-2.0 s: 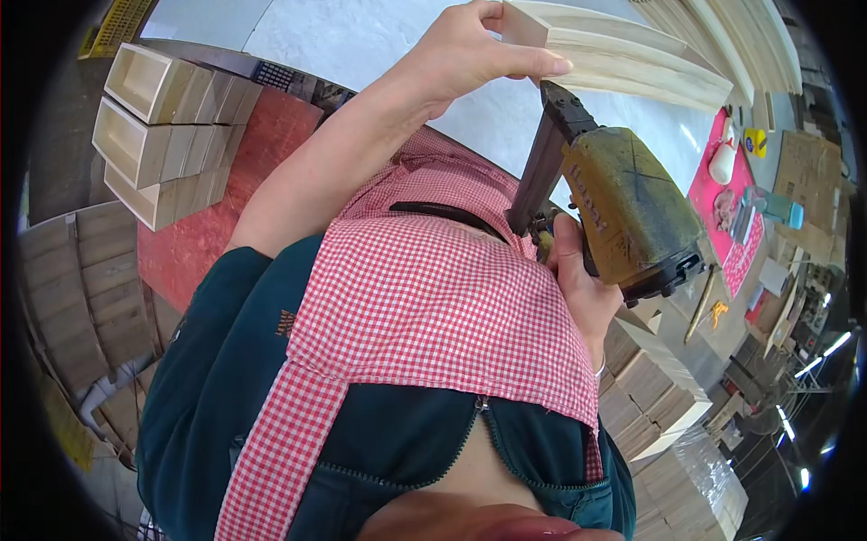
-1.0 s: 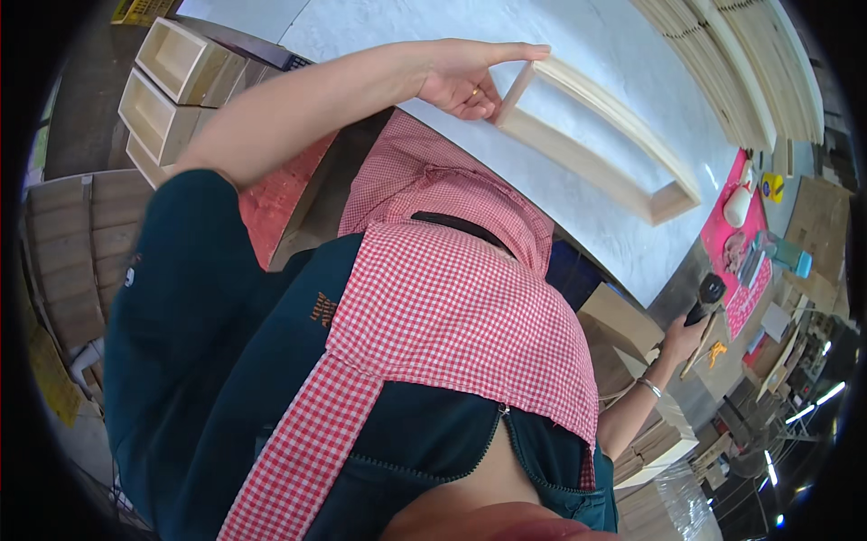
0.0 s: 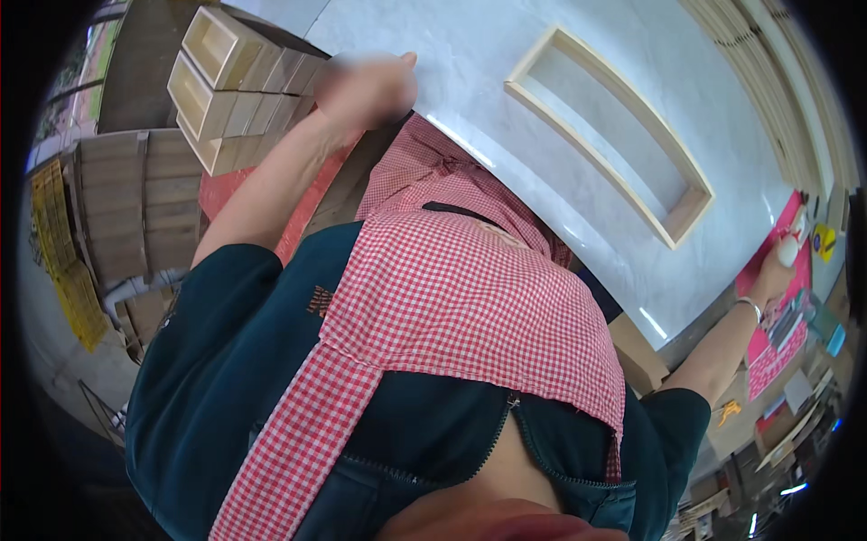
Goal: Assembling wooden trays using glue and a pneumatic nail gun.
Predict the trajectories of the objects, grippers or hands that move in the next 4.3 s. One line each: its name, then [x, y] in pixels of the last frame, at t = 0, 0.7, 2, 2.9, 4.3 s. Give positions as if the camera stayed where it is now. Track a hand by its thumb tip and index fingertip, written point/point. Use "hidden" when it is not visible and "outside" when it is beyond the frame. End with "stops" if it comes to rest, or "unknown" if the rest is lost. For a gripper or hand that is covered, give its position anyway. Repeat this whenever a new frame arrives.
white glue bottle with red nozzle: [788, 246] [766, 300] [597, 123] [647, 131] [704, 302]
left hand: [410, 65]/[404, 89] [520, 77]/[513, 79] [405, 27]/[408, 37] [394, 30]/[396, 37] [380, 18]/[387, 33]
right hand: [777, 235]/[784, 262] [784, 310]/[785, 297] [608, 137]/[659, 124] [642, 143]/[698, 141] [694, 293]/[727, 314]

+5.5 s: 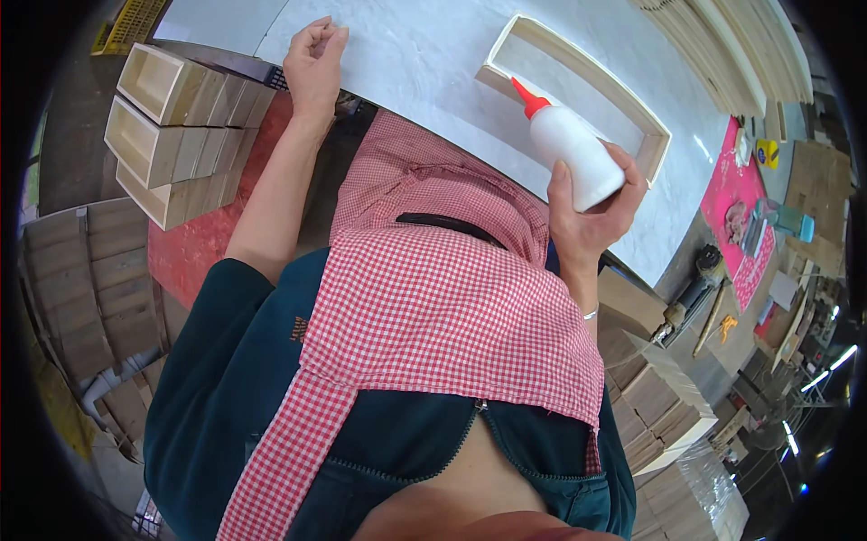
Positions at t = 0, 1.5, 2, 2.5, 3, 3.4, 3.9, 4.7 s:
rectangular wooden tray frame: [580, 95] [580, 95] [580, 95] [580, 95] [580, 95] [580, 95] [559, 117] [557, 110]
white glue bottle with red nozzle: [572, 151] [716, 231] [739, 168] [735, 184] stops
flat wooden base panel: hidden hidden hidden [687, 434] [724, 467] [603, 88] [571, 80] [569, 81]
left hand: [342, 33]/[338, 37] [405, 65]/[396, 18] [406, 71]/[417, 24] [406, 33]/[410, 24] [418, 54]/[424, 34] [466, 86]/[464, 58] [485, 74]/[478, 57] [484, 73]/[477, 61]
right hand: [554, 165]/[612, 148] [706, 234]/[713, 252] [735, 181]/[735, 199] [685, 441]/[667, 460] [715, 449]/[704, 453] [642, 170]/[674, 100] [614, 133]/[624, 67] [598, 126]/[615, 67]

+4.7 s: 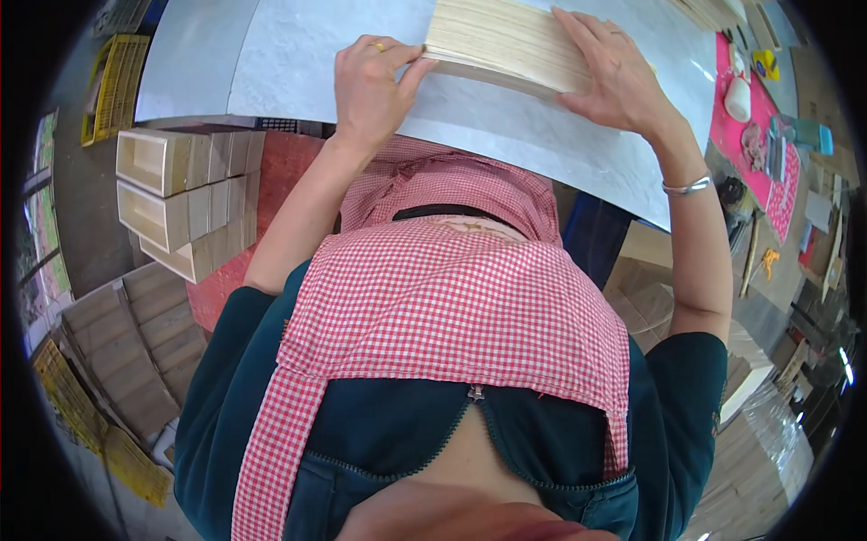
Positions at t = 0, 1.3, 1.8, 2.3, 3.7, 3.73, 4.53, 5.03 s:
rectangular wooden tray frame: [522, 74] [539, 79] [540, 68] [540, 65] [536, 84] [536, 84] [523, 85] [518, 82]
flat wooden base panel: [522, 41] [552, 58] [543, 55] [542, 51] [539, 70] [539, 70] [526, 71] [515, 74]
left hand: [431, 62]/[421, 53] [360, 52]/[353, 28] [586, 116]/[593, 81] [585, 116]/[594, 83] [575, 125]/[580, 93] [576, 126]/[580, 93] [585, 124]/[586, 93] [600, 125]/[597, 90]
right hand: [567, 78]/[562, 12] [637, 136]/[638, 125] [638, 81]/[639, 74] [637, 80]/[639, 76] [620, 150]/[622, 146] [621, 150]/[623, 146] [629, 153]/[635, 141] [717, 226]/[730, 233]

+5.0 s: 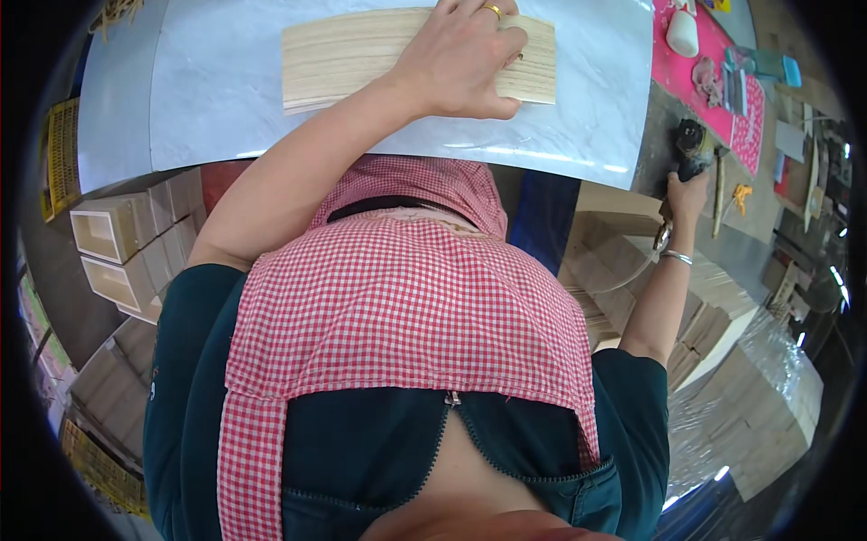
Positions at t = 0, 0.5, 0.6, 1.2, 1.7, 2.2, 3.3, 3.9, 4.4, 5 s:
rectangular wooden tray frame: [417, 65] [421, 65] [422, 67] [420, 69] [423, 70] [422, 71] [425, 75] [395, 61] [457, 46] [447, 46]
pneumatic nail gun: [690, 156] [650, 160] [636, 165] [631, 151] [642, 112] [640, 99] hidden [656, 100] [617, 114] [599, 105]
flat wooden base panel: [413, 57] [417, 56] [418, 58] [416, 59] [418, 61] [420, 64] [423, 70] [396, 55] [462, 39] [452, 41]
left hand: [514, 92]/[506, 55] [521, 92]/[516, 55] [520, 95]/[512, 62] [520, 94]/[515, 59] [522, 87]/[517, 51] [531, 88]/[525, 51] [515, 95]/[517, 59] [345, 92]/[333, 49] [419, 88]/[410, 44] [418, 101]/[416, 41]
right hand: [678, 169]/[693, 175] [629, 186]/[640, 188] [612, 190]/[625, 187] [605, 179]/[617, 183] [617, 141]/[625, 150] [618, 135]/[627, 144] unknown

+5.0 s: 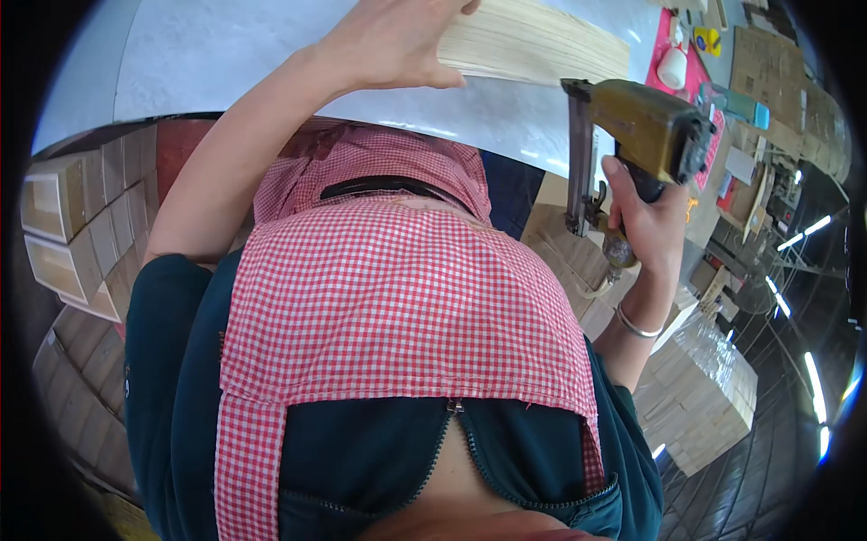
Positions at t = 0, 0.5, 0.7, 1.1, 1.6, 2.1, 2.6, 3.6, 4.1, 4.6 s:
rectangular wooden tray frame: [508, 41] [501, 33] [503, 35] [498, 30] [489, 27] [469, 28] [470, 30] [534, 53] stops
pneumatic nail gun: [637, 135] [569, 120] [567, 119] [568, 113] [555, 67] [553, 52] outside [660, 51] stops
flat wooden base panel: [515, 38] [522, 29] [525, 28] [522, 24] [507, 10] [500, 8] [486, 32] [545, 52] stops
left hand: [462, 84]/[470, 24] [444, 78]/[460, 6] [448, 78]/[466, 4] [446, 75]/outside [449, 78]/outside [440, 64]/outside [375, 19]/[361, 41] [508, 81]/[520, 39] stops
right hand: [606, 164]/[617, 163] [536, 166]/[552, 156] [535, 159]/[549, 156] [532, 155]/[549, 149] [528, 114]/[547, 114] [533, 111]/[554, 101] [557, 50]/[578, 47] [638, 79]/[644, 87] unknown

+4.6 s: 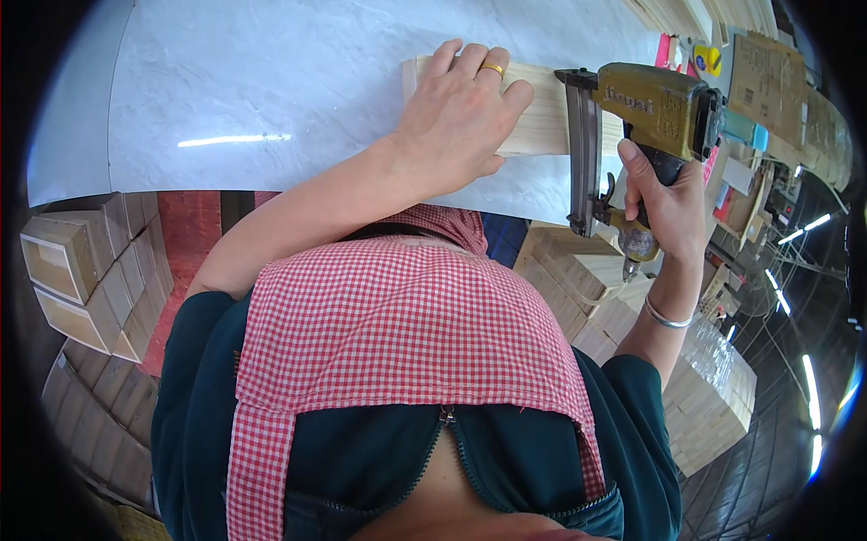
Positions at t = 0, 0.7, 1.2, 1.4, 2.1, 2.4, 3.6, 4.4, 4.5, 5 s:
rectangular wooden tray frame: [522, 111] [520, 108] [334, 37] [325, 34] [97, 355] [105, 341] hidden hidden hidden hidden
pneumatic nail gun: [648, 119] [681, 143] [645, 187] [635, 174] [638, 167] stops
flat wooden base panel: [531, 114] [530, 109] [334, 50] [326, 48] [93, 362] [98, 347] hidden hidden hidden hidden
narrow wooden tray: hidden hidden [718, 28] [718, 28] [718, 28] [718, 28] [718, 28] [714, 13] [711, 14] [769, 44]
left hand: [492, 138]/[504, 97] [486, 131]/[503, 77] [272, 52]/[286, 60] [271, 38]/[284, 49] [95, 370]/[89, 364] [112, 377]/[107, 370] [252, 173]/[261, 171] [524, 200]/[549, 188] stops
right hand: [620, 147]/[625, 150] [657, 155]/[658, 168] [634, 200]/[653, 193] [623, 190]/[647, 186] [645, 155]/[661, 158] [640, 152]/[656, 154] [640, 134]/[660, 132] [716, 31]/[724, 32] [713, 29]/[718, 30] [754, 61]/[755, 59]

